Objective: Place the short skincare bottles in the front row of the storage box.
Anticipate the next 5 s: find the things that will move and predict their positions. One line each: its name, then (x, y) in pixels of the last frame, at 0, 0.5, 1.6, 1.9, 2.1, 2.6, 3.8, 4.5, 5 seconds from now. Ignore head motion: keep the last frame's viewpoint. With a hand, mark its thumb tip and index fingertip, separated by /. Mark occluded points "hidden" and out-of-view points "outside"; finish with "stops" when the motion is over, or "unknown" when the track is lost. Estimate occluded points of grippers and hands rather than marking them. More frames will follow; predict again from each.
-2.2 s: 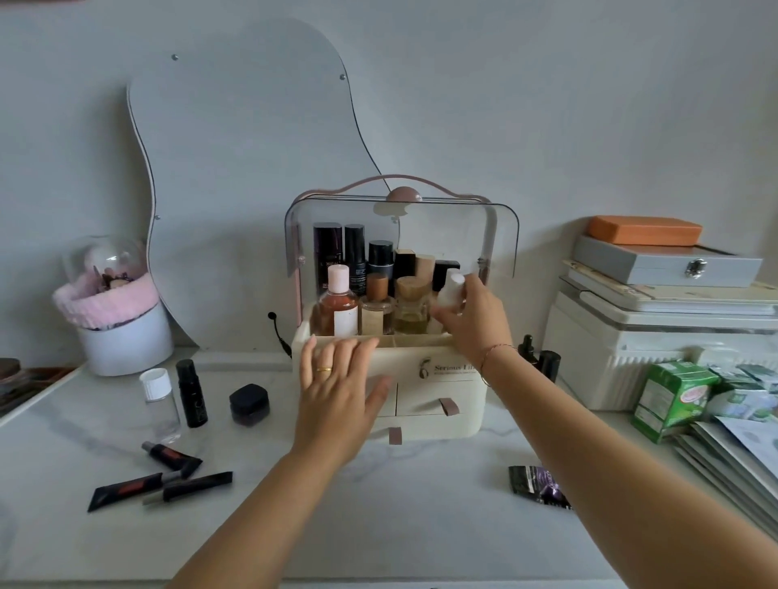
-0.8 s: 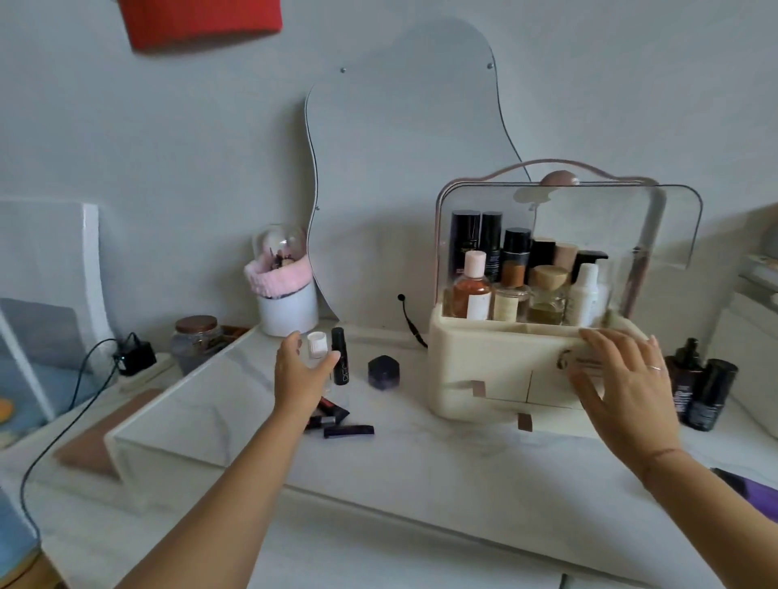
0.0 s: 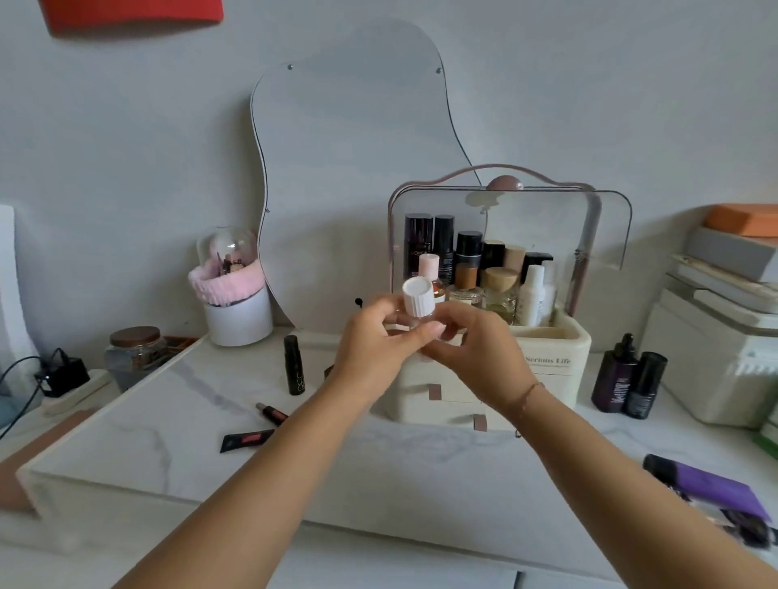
slim black spray bottle: (294, 366) (294, 366) (414, 305) (470, 274) (454, 297) (432, 306) stops
dark hexagonal jar: (329, 373) (329, 373) (329, 373) (329, 373) (329, 373) (329, 373) (446, 362) (463, 318) (464, 326)
left hand: (439, 321)/(427, 295) (310, 353)/(276, 330) (442, 312)/(438, 297) (421, 356)/(412, 322) (419, 357)/(409, 324) (413, 351)/(403, 319) (462, 388)/(444, 325) (449, 363)/(433, 326) (447, 363)/(434, 329)
right hand: (415, 340)/(414, 325) (404, 321)/(420, 327) (411, 341)/(410, 325) (458, 302)/(462, 296) (444, 320)/(454, 297) (431, 323)/(444, 326) (446, 382)/(435, 345) (455, 326)/(465, 318) (482, 319)/(473, 315)

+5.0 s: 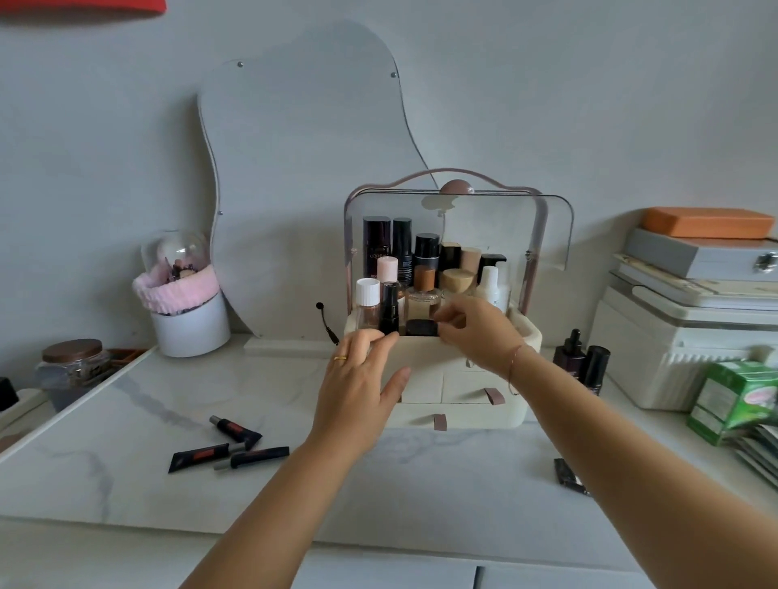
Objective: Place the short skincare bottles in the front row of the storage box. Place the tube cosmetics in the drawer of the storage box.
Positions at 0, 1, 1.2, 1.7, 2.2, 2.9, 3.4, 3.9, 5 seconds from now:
black cylindrical bottle: (593, 369) (619, 361) (594, 315) (457, 306) stops
purple dropper bottle: (569, 356) (569, 356) (569, 356) (569, 356) (569, 356) (589, 329) (505, 305) stops
small cream drawer: (416, 386) (416, 386) (416, 386) (416, 386) (416, 386) (416, 386) (416, 386) (416, 386) (396, 443)
small cream drawer: (484, 387) (484, 387) (484, 387) (484, 387) (484, 387) (484, 387) (484, 387) (484, 387) (523, 449)
left hand: (406, 365)/(393, 332) (412, 368)/(395, 336) (414, 370)/(395, 338) (410, 372)/(398, 332) (419, 371)/(403, 333) (420, 367)/(403, 334) (417, 371)/(402, 335) (394, 386)/(375, 352) (391, 472)/(411, 491)
right hand: (441, 321)/(432, 317) (601, 371)/(618, 362) (561, 332)/(579, 315) (452, 325)/(458, 316) (585, 366)/(602, 342) (574, 336)/(589, 309) (503, 310)/(506, 286) (542, 332)/(551, 322) (541, 482)/(516, 501)

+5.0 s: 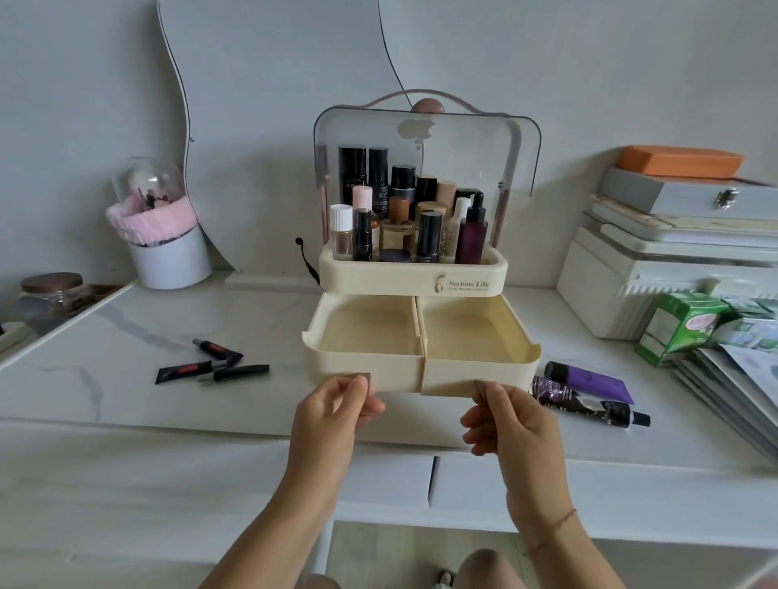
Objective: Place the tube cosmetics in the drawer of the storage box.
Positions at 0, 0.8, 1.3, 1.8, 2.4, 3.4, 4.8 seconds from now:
pair of small black tubes with red labels: (201, 363) (201, 363) (190, 361) (170, 346) hidden (387, 334) (387, 334)
slim black tube: (238, 372) (238, 372) (253, 369) (238, 402) (391, 333) hidden hidden
left hand: (359, 377)/(375, 391) (217, 370)/(206, 319) (206, 367)/(205, 347) (198, 350)/(191, 358) (356, 317)/(349, 302) (416, 371)/(397, 330) (427, 372)/(434, 356)
right hand: (491, 384)/(468, 399) (231, 400)/(229, 364) (256, 370)/(263, 368) (230, 408)/(239, 405) (387, 316)/(387, 317) (579, 394)/(593, 371) (590, 389)/(598, 367)

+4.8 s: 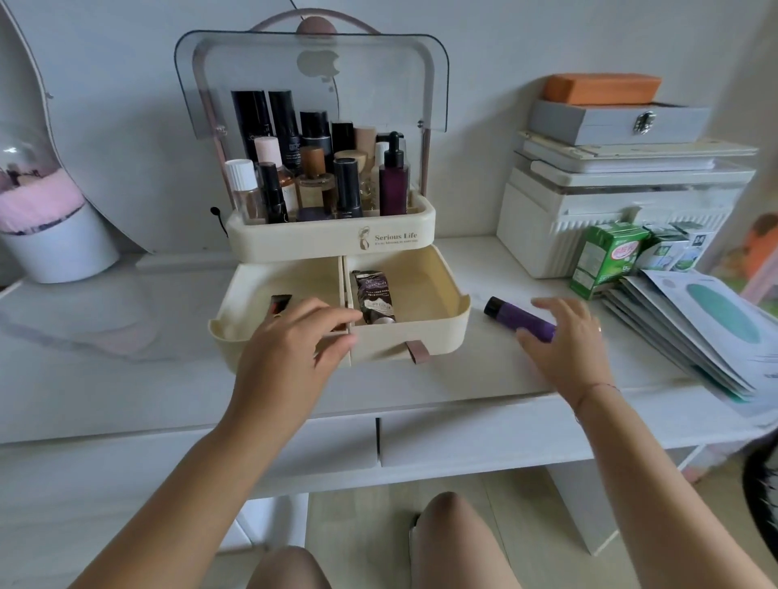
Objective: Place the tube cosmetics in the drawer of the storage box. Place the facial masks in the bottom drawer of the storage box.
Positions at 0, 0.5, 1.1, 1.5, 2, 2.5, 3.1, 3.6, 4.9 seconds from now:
purple tube with black cap: (523, 321) (531, 272) (380, 279) (380, 279) hidden hidden hidden hidden hidden
small cream drawer: (270, 318) (270, 318) (270, 318) (291, 306) (295, 278) stops
small cream drawer: (408, 318) (408, 318) (408, 318) (401, 296) (387, 269) stops
wide cream drawer: hidden hidden hidden hidden (344, 304) (345, 304) (352, 337) stops
stack of facial mask packets: (717, 316) (717, 316) (717, 316) (717, 316) (717, 316) (717, 316) (717, 316) (717, 316) (691, 338)
left hand: (351, 336)/(357, 317) (355, 332)/(358, 324) (288, 334)/(212, 281) (277, 309)/(254, 288) (277, 291)/(254, 266) (262, 290)/(247, 274) (246, 349)/(232, 331) (250, 340)/(224, 322) (673, 325)/(670, 329)
right hand: (525, 329)/(531, 306) (532, 283)/(536, 266) (416, 297)/(448, 253) (410, 300)/(420, 275) (399, 266)/(411, 243) (342, 304)/(337, 319) (408, 334)/(409, 365) (451, 320)/(463, 305) (728, 342)/(733, 320)

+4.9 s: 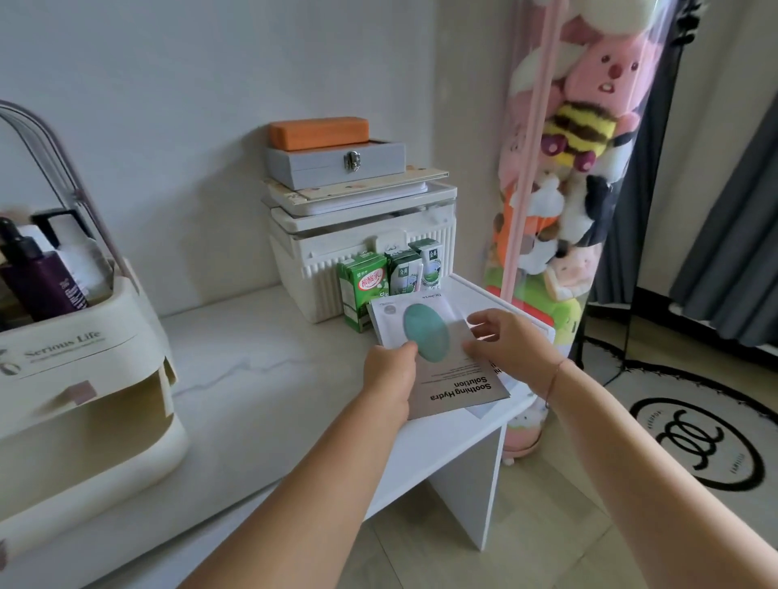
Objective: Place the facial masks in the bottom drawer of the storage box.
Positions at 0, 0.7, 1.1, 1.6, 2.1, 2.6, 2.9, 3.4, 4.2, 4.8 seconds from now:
stack of facial mask packets: (435, 350) (381, 330) (358, 368) (145, 384) outside (15, 467) stops
stack of facial mask packets: (486, 404) (486, 404) (486, 404) (486, 404) (486, 404) (486, 404) (486, 404) (448, 347) (372, 351) (223, 381)
left hand: (417, 343)/(414, 349) (328, 343)/(298, 321) (307, 370)/(293, 351) outside outside outside (183, 434)/(184, 388) (443, 385)/(430, 343) (325, 331)/(310, 324) (170, 369)/(150, 339)
right hand: (465, 343)/(468, 320) (429, 340)/(425, 328) (402, 364)/(398, 353) (222, 377)/(228, 346) (50, 448)/(101, 474) (55, 482)/(76, 443) (377, 339)/(390, 317) (489, 356)/(476, 361) (437, 334)/(430, 319) (347, 348)/(341, 341)

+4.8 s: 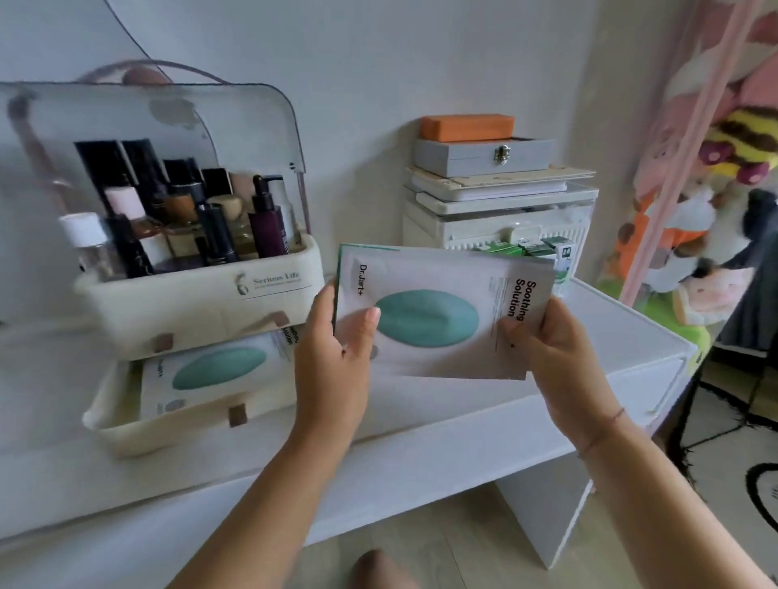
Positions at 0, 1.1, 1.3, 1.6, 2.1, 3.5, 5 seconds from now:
wide cream drawer: (219, 402) (219, 402) (219, 402) (219, 402) (233, 376) (222, 352) (222, 352)
stack of facial mask packets: (440, 313) (214, 391) (211, 369) (217, 361) (228, 352) hidden hidden
left hand: (373, 305)/(352, 280) (152, 427)/(159, 396) (164, 410)/(174, 385) (151, 396)/(169, 388) (158, 397)/(89, 365) (145, 347)/(97, 331) outside
right hand: (504, 317)/(505, 307) (276, 388)/(274, 369) (276, 367)/(276, 371) (256, 385)/(259, 380) (294, 358)/(318, 323) (297, 316)/(335, 284) (269, 126)/(295, 115)

